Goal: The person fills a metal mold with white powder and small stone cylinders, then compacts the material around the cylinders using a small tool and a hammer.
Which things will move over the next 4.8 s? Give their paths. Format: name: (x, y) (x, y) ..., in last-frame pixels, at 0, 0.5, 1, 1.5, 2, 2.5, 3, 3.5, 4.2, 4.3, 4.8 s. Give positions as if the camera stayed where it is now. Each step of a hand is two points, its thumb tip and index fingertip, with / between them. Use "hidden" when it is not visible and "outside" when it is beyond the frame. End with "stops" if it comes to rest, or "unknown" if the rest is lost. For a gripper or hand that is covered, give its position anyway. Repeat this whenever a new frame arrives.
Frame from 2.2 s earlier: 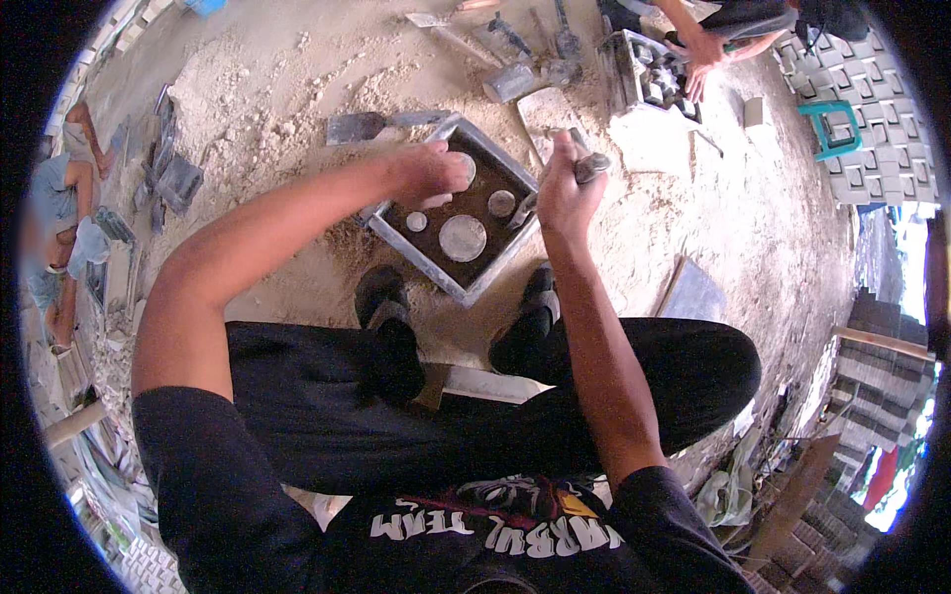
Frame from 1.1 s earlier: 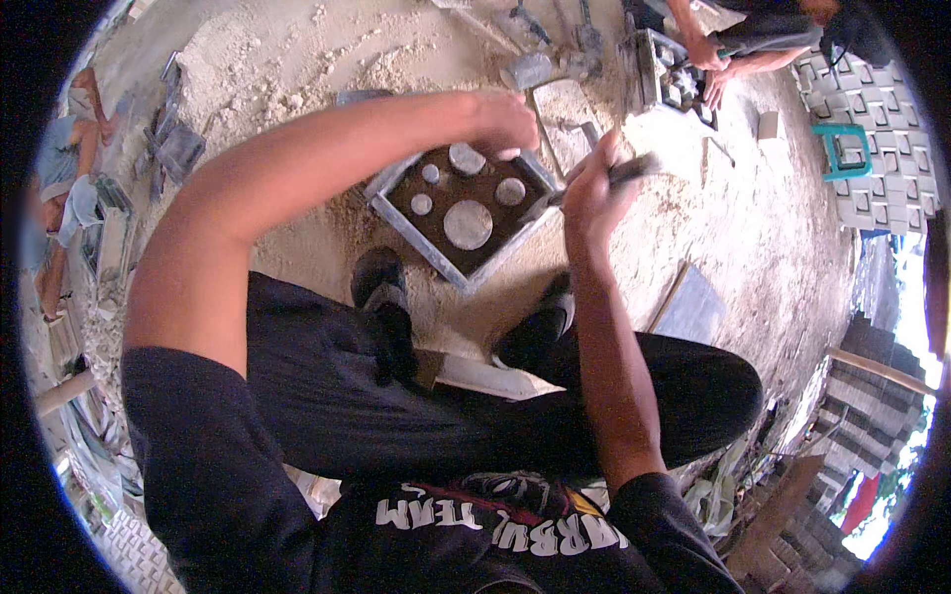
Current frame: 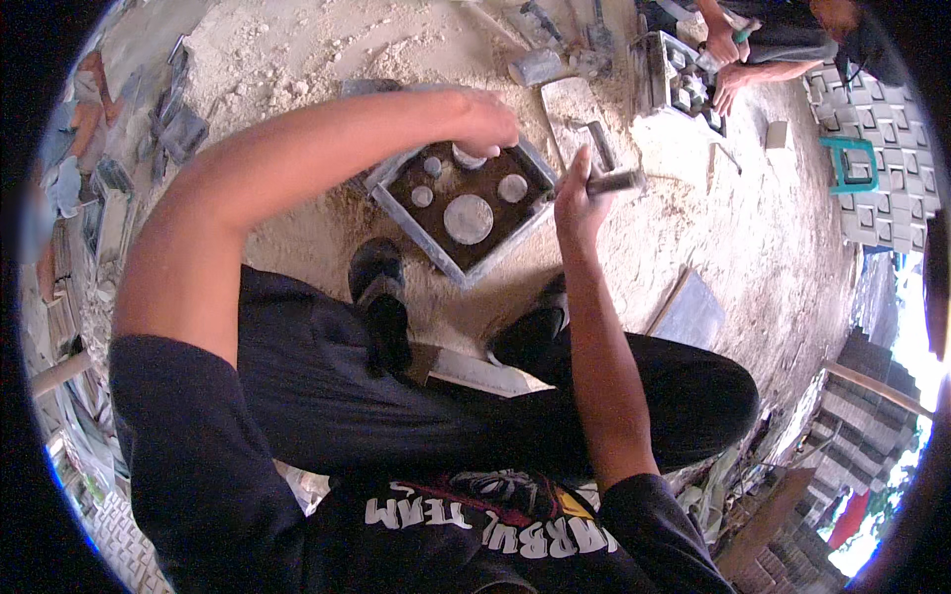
metal tamping tool with flat tip: (585, 189) (589, 184) (606, 177) (570, 203) (553, 192) (574, 179) (539, 227) (534, 219) (507, 237) (511, 236) (491, 251)
left hand: (485, 148)/(489, 140) (477, 148)/(481, 134) (490, 144)/(490, 126) (499, 135)/(495, 117) (497, 125)/(492, 110) (449, 122)/(441, 106) (462, 125)/(455, 108) (476, 134)/(470, 116) stops
right hand: (583, 148)/(567, 176) (603, 137)/(582, 166) (613, 138)/(590, 168) (590, 149)/(569, 179) (555, 144)/(541, 185) (555, 140)/(547, 183) (536, 160)/(526, 202) (528, 171)/(516, 203) (481, 202)/(477, 238) (483, 200)/(481, 236) (474, 201)/(472, 241)

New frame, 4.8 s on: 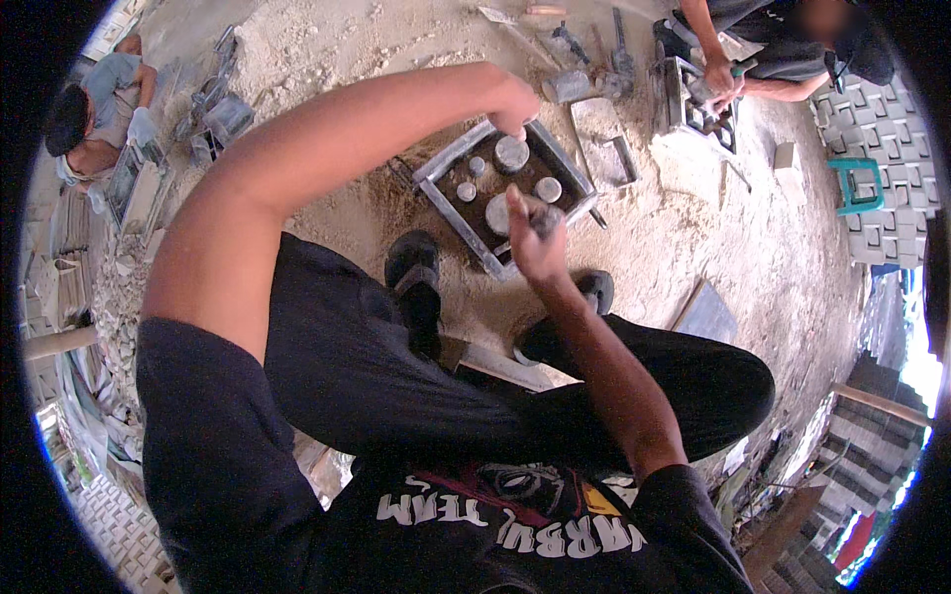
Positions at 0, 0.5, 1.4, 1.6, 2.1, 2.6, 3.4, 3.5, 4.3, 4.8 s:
metal tamping tool with flat tip: (535, 232) (537, 209) (494, 164) (475, 175) (457, 136) (460, 145) (477, 174) (468, 164) (523, 225) (531, 238)
left hand: (515, 142)/(511, 123) (507, 119)/(498, 105) (461, 99)/(452, 85) (445, 95)/(435, 83) (420, 77)/(414, 65) (415, 85)/(407, 74) (412, 98)/(403, 85) (414, 100)/(403, 86) (442, 107)/(431, 94) (455, 116)/(453, 104)
right hand: (523, 185)/(518, 224) (512, 181)/(518, 221) (473, 140)/(473, 171) (449, 142)/(460, 175) (424, 125)/(433, 144) (430, 128)/(432, 144) (431, 157)/(437, 171) (446, 158)/(444, 172) (479, 198)/(484, 218) (490, 222)/(484, 224)

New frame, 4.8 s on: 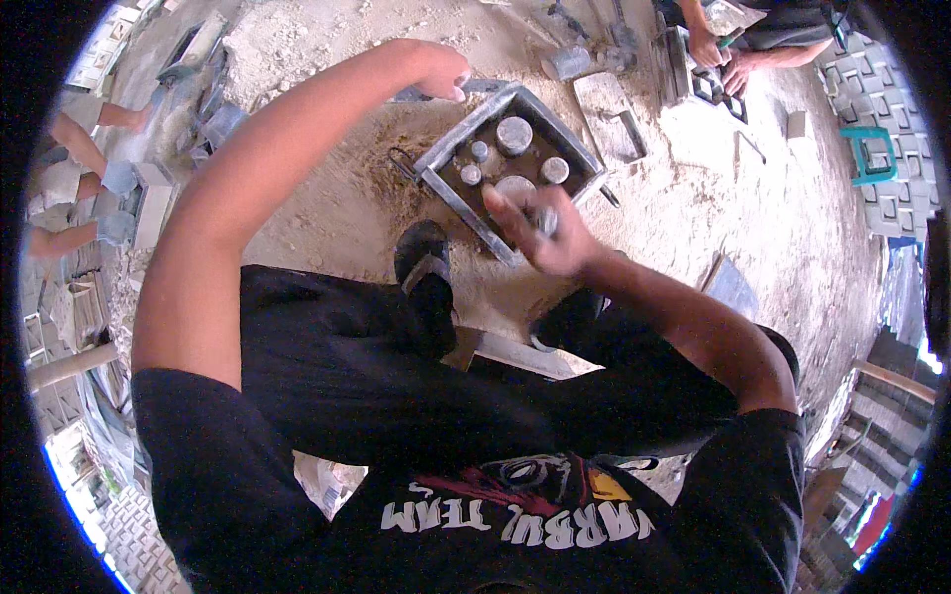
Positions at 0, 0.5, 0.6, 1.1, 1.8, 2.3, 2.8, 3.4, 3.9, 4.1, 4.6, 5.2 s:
metal tamping tool with flat tip: (536, 223) (521, 162) (510, 153) (427, 148) (462, 57) (467, 57) (506, 81) (551, 70) (521, 87) (500, 100) (486, 128) (474, 127)
left hand: (452, 102)/(449, 90) (475, 206)/(485, 183) (501, 209)/(493, 186) (434, 98)/(436, 137) (495, 11)/(473, 53) (500, 12)/(484, 51) (460, 100)/(459, 116) (465, 132)/(459, 153) (460, 126)/(453, 154) (457, 125)/(452, 152) (463, 138)/(463, 139) (458, 121)/(456, 148)
right hand: (492, 209)/(487, 211) (492, 194)/(526, 166) (485, 182)/(520, 153) (521, 78)/(551, 68) (570, 147)/(590, 138) (498, 115)/(508, 90) (509, 52)/(510, 80) (537, 47)/(538, 74) (493, 75)/(500, 96) (478, 87)/(484, 110) (462, 108)/(465, 140) (465, 97)/(466, 127)

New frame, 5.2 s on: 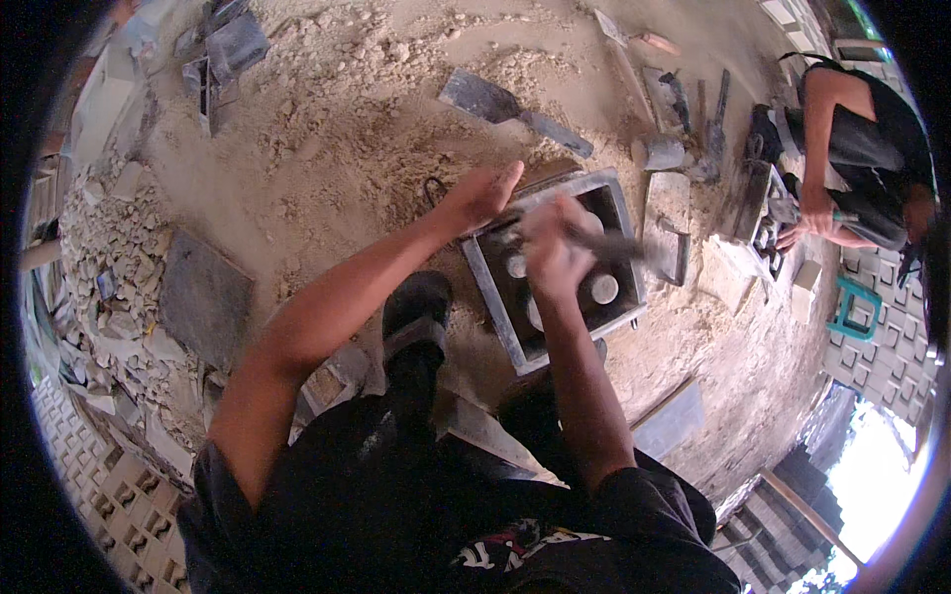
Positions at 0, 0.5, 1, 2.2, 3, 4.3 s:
metal tamping tool with flat tip: (565, 238) (614, 237) (635, 224) (617, 269) (597, 282) (605, 308)
left hand: (523, 173)/(502, 193) (526, 187)/(511, 194) (522, 184)/(507, 194) (522, 186)/(504, 195) (517, 195)/(512, 188) (528, 198)/(526, 176)
right hand: (575, 197)/(553, 227) (614, 188)/(594, 219) (663, 178)/(636, 207) (579, 248)/(582, 265) (576, 267)/(577, 290) (610, 317)/(587, 305)

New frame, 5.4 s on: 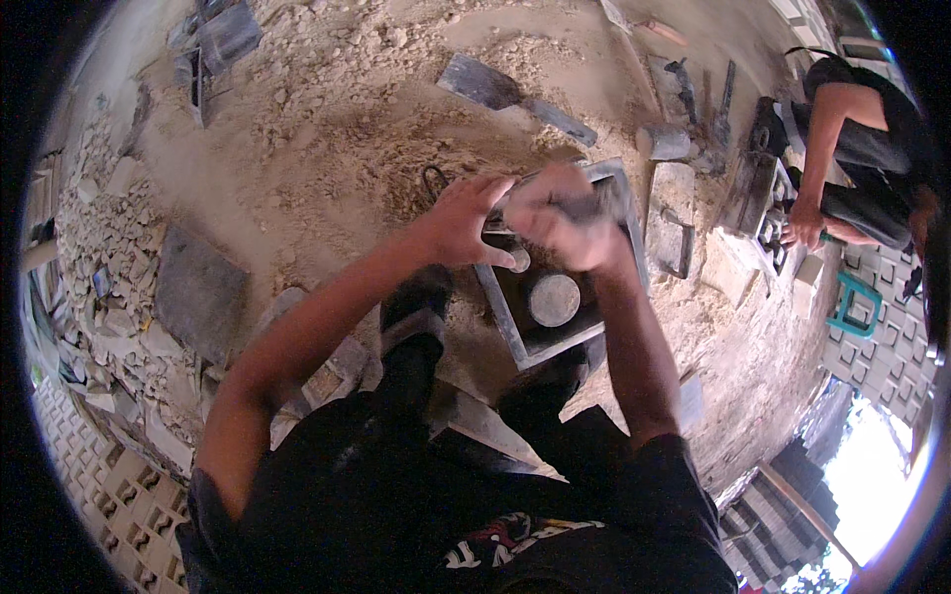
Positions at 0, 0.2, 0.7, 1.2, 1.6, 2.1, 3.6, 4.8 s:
metal tamping tool with flat tip: (550, 214) (552, 244) (599, 234) (629, 235) (640, 266) (657, 292) (642, 361) (676, 231)
left hand: (511, 264)/(515, 179) (518, 250)/(518, 184) (518, 242)/(532, 171) (538, 231)/(522, 173) (540, 235)/(516, 194) (539, 228)/(506, 193) (539, 297)/(539, 263) (577, 217)/(576, 148)
right hand: (528, 236)/(527, 240) (503, 260)/(521, 249) (552, 234)/(554, 230) (631, 167)/(601, 205) (652, 236)/(619, 254) (667, 271)/(643, 294) (619, 374)/(631, 363) (660, 215)/(649, 219)

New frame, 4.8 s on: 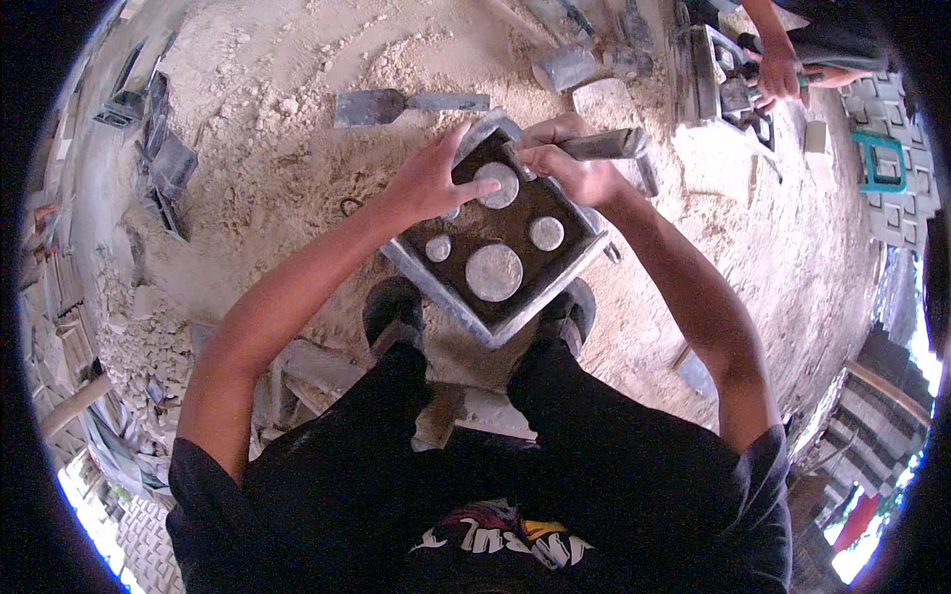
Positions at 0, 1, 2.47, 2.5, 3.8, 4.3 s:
metal tamping tool with flat tip: (568, 148) (548, 138) (614, 192) (607, 196) (596, 290) (609, 238)
right hand: (533, 141)/(534, 152) (505, 138)/(501, 148) (574, 182)/(574, 192) (564, 185)/(570, 194) (559, 300)/(589, 295) (584, 241)/(606, 260)

